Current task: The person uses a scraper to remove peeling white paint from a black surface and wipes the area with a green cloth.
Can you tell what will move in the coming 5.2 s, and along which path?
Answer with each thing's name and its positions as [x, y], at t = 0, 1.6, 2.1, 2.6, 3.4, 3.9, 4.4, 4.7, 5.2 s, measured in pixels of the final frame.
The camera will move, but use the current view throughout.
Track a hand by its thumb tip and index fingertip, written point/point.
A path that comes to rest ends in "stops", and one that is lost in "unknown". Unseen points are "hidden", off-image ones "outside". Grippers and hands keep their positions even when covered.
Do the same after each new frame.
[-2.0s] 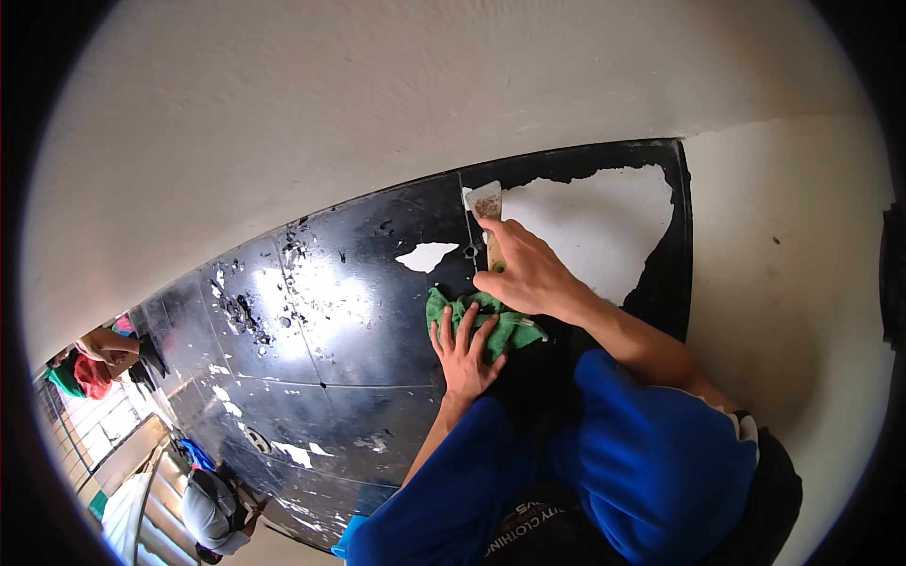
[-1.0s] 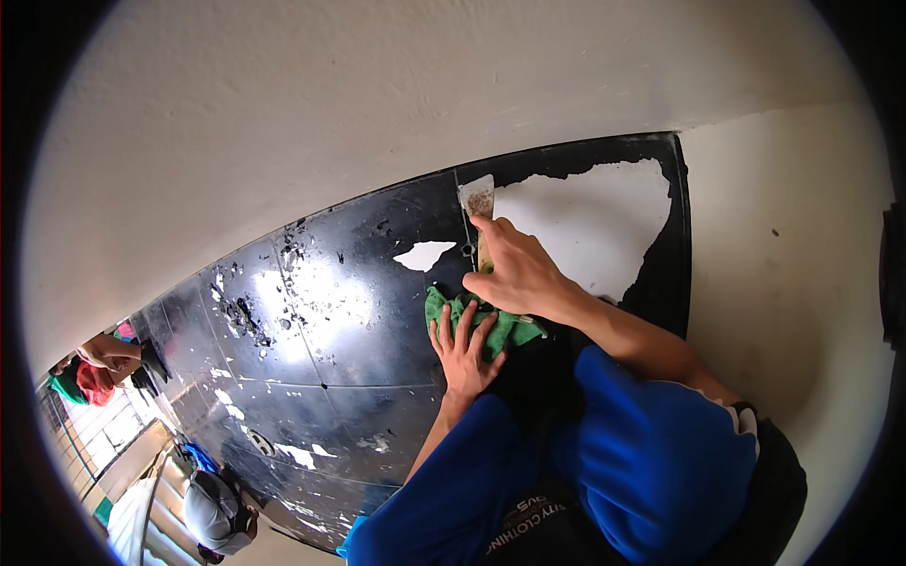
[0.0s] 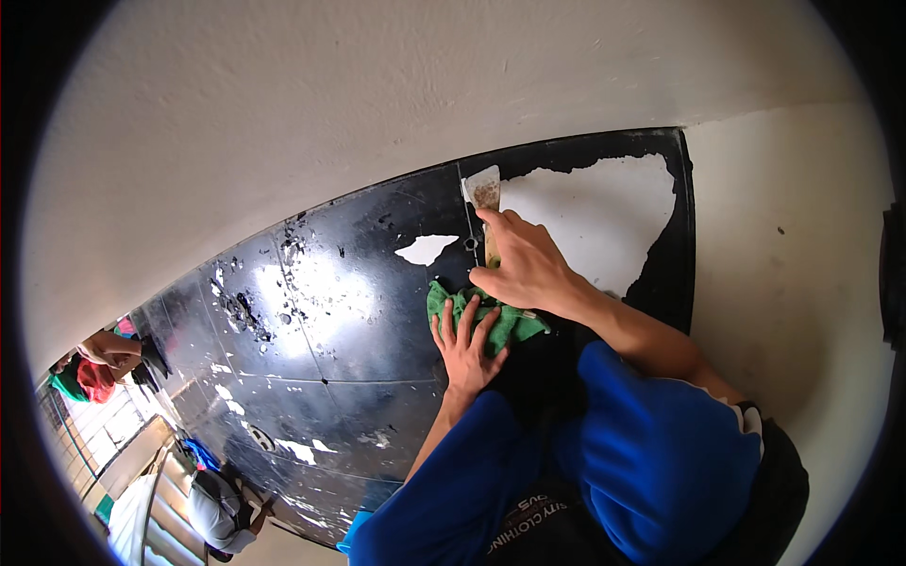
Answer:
right hand: [483, 268]/[486, 211] [490, 267]/[494, 212] [489, 266]/[493, 212] [490, 268]/[492, 214] [495, 254]/[493, 206] [493, 239]/[505, 217] [491, 243]/[497, 208] [491, 254]/[490, 209] [488, 262]/[490, 215]

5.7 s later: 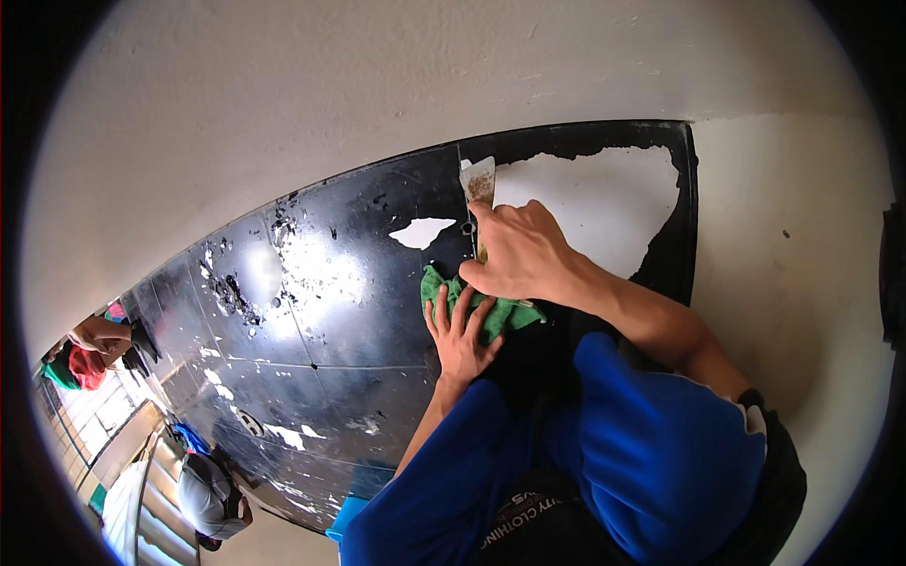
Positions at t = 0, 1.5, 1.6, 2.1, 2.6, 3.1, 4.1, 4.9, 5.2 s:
right hand: [479, 255]/[496, 231] [491, 253]/[489, 201] [489, 252]/[489, 203] [487, 246]/[499, 223] [484, 254]/[499, 229] [479, 247]/[493, 221] [470, 261]/[486, 223] [466, 258]/[486, 237] [469, 257]/[487, 232]

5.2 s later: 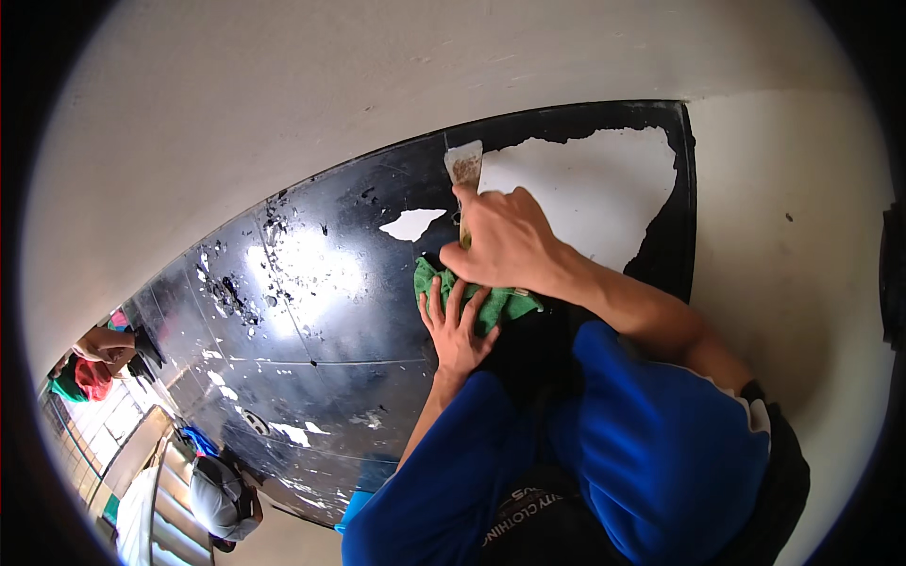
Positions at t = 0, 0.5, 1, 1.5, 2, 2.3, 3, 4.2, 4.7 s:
metal scraper with yellowish handle: [466, 187] [467, 189] [465, 190] [467, 186] [466, 182] [467, 182] [471, 221] [472, 211] [472, 208]
right hand: [460, 247]/[479, 220] [465, 249]/[475, 199] [460, 250]/[477, 220] [459, 244]/[478, 222] [458, 242]/[478, 220] [462, 243]/[474, 196] [457, 298]/[467, 222] [471, 281]/[475, 194] [544, 258]/[546, 229]

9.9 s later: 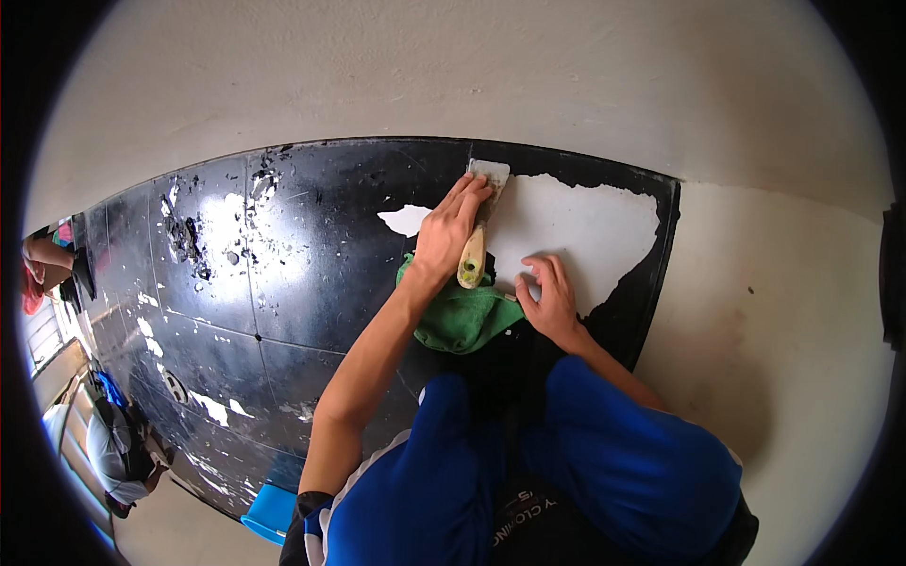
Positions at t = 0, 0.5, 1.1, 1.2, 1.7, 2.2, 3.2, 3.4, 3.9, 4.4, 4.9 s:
metal scraper with yellowish handle: [480, 221] [478, 219] [478, 223] [479, 218] [478, 222] [480, 228] [476, 228] [479, 224] [488, 256] [494, 250] [495, 234]
left hand: [471, 213]/[484, 190] [470, 213]/[483, 187] [470, 214]/[482, 190] [470, 212]/[482, 188] [470, 217]/[484, 192] [470, 219]/[484, 196] [466, 216]/[480, 195] [470, 218]/[483, 193] [475, 249]/[489, 225] [481, 246]/[497, 219] [485, 228]/[498, 205]
right hand: [519, 280]/[526, 263] [519, 280]/[526, 264] [519, 281]/[526, 262] [519, 280]/[527, 262] [519, 280]/[527, 262] [517, 270]/[520, 256] [523, 259]/[524, 256] [522, 260]/[524, 255] [477, 295]/[478, 306] [484, 271]/[471, 282] [482, 251]/[473, 262]

